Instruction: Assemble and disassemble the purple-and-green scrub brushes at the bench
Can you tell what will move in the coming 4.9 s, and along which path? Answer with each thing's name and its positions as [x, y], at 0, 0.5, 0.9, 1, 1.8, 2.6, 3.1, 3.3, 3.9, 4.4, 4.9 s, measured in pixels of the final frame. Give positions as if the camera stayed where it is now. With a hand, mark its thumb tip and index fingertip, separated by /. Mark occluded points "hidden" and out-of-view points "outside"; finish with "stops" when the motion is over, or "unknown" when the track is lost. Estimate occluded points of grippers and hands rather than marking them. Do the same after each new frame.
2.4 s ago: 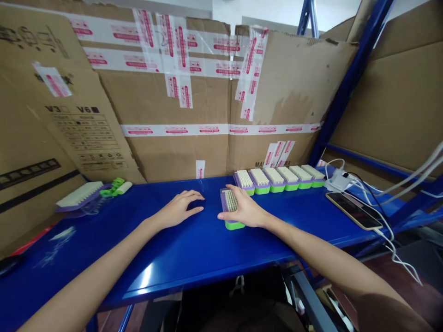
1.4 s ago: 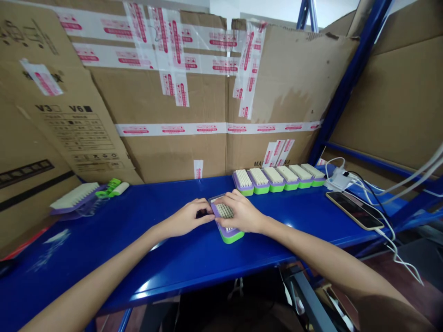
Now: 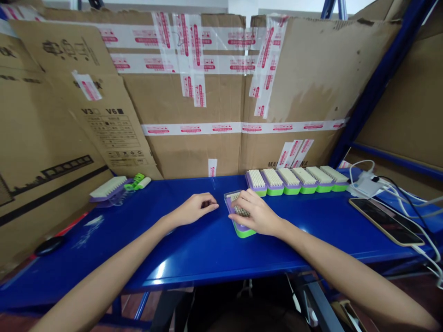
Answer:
purple-and-green scrub brush: [241, 216] [240, 214] [239, 216] [239, 216] [232, 207] [228, 200] [227, 201] [228, 201] [226, 200] stops
clear plastic brush cap: [233, 196] [232, 195] [228, 197] [228, 197] [227, 184] [227, 180] [226, 182] [227, 182] [225, 182] stops
left hand: [219, 205]/[216, 209] [224, 210]/[221, 211] [227, 211]/[222, 215] [226, 210]/[221, 214] [226, 213]/[227, 197] [220, 206]/[221, 191] [225, 216]/[222, 197] [223, 215]/[220, 200] [221, 212]/[222, 196] [221, 209]/[218, 192] [220, 209]/[216, 194]
right hand: [228, 216]/[232, 211] [228, 214]/[230, 192] [230, 212]/[232, 195] [231, 213]/[232, 195] [224, 225]/[232, 198] [230, 207]/[234, 184] [229, 211]/[231, 190] [230, 210]/[230, 187] [236, 210]/[231, 182] [234, 213]/[230, 183] [235, 209]/[230, 185]

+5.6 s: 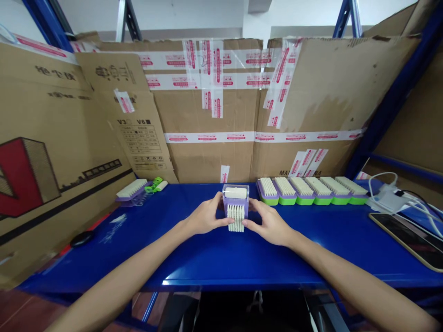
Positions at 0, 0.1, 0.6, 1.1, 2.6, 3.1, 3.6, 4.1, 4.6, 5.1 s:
clear plastic brush cap: [236, 192] [238, 193] [240, 202] [238, 203] [241, 191] [239, 191] [236, 189] stops
left hand: [234, 220]/[230, 201] [235, 222]/[230, 202] [236, 231]/[232, 205] [233, 221]/[237, 202] [237, 229]/[240, 201] [237, 216]/[234, 198] [241, 226]/[232, 192] [244, 213]/[233, 188] [242, 210]/[231, 189] [243, 214]/[231, 191]
right hand: [243, 221]/[243, 200] [245, 217]/[246, 200] [244, 222]/[247, 206] [243, 223]/[244, 207] [245, 214]/[245, 201] [244, 217]/[246, 195] [244, 219]/[243, 201] [246, 218]/[243, 199] [249, 215]/[242, 200] [256, 214]/[245, 204]

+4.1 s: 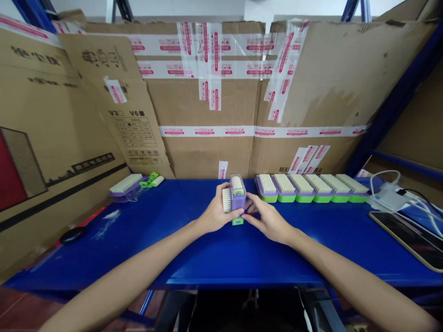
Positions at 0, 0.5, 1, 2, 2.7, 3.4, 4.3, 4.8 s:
clear plastic brush cap: [237, 183] [234, 182] [234, 183] [237, 182] [228, 185] [238, 184] [228, 186] [238, 185]
left hand: [242, 210]/[231, 184] [240, 207]/[229, 186] [241, 211]/[228, 187] [241, 208]/[229, 186] [235, 200]/[222, 178] [244, 223]/[234, 192] [236, 204]/[222, 179] [244, 220]/[236, 196]
right hand: [243, 216]/[240, 196] [247, 213]/[240, 198] [254, 211]/[242, 201] [250, 210]/[247, 211] [249, 211]/[244, 206] stops

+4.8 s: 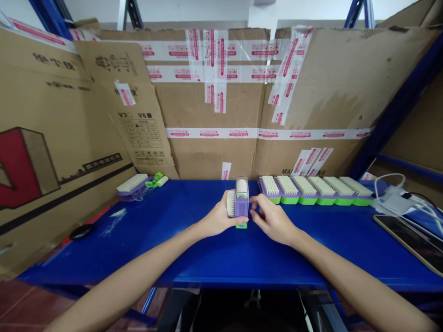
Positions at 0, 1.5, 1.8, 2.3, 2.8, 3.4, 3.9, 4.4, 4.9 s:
purple-and-green scrub brush: [239, 204] [242, 203] [244, 204] [239, 209] [238, 209] [240, 211] [239, 213] [239, 211] [236, 204]
clear plastic brush cap: [242, 185] [259, 200] [258, 203] [253, 210] [252, 210] [253, 213] [253, 216] [253, 213] [258, 204]
left hand: [247, 220]/[239, 197] [241, 216]/[241, 189] [243, 216]/[244, 188] [242, 225]/[241, 190] [240, 227]/[239, 198] [242, 225]/[241, 198] [241, 230]/[242, 199] [241, 227]/[242, 196] [239, 220]/[236, 191]
right hand: [252, 211]/[249, 206] [251, 208]/[257, 189] [249, 211]/[256, 188] [244, 223]/[247, 195] [244, 225]/[245, 194] [244, 226]/[246, 201] [245, 229]/[245, 203] [246, 225]/[246, 201] [248, 214]/[252, 192]

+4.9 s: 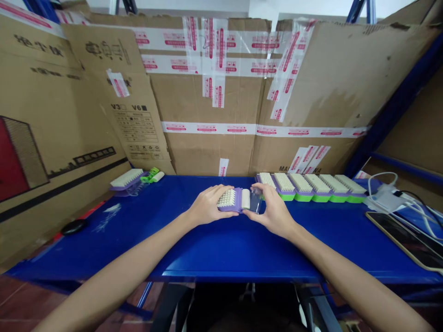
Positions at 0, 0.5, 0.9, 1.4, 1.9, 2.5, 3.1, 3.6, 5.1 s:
right hand: [245, 210]/[250, 188] [245, 205]/[254, 183] [246, 205]/[254, 182] [243, 211]/[250, 186] [243, 212]/[251, 185] [241, 220]/[247, 187] stops

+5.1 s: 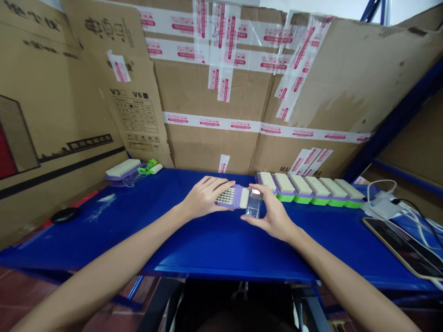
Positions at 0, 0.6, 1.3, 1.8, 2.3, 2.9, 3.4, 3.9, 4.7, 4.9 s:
left hand: [232, 208]/[236, 183] [232, 205]/[234, 180] [233, 204]/[233, 179] [232, 204]/[227, 174] [230, 202]/[235, 186] [229, 202]/[234, 186] [231, 204]/[236, 185] [231, 205]/[244, 197] [232, 206]/[247, 200] [233, 207]/[247, 200]
right hand: [242, 218]/[249, 185] [241, 219]/[247, 186] [241, 218]/[248, 187] [241, 216]/[245, 188] [247, 209]/[247, 190] [247, 208]/[251, 198] [250, 205]/[251, 198] [252, 206]/[251, 182] [253, 207]/[250, 191] [253, 206]/[250, 193]

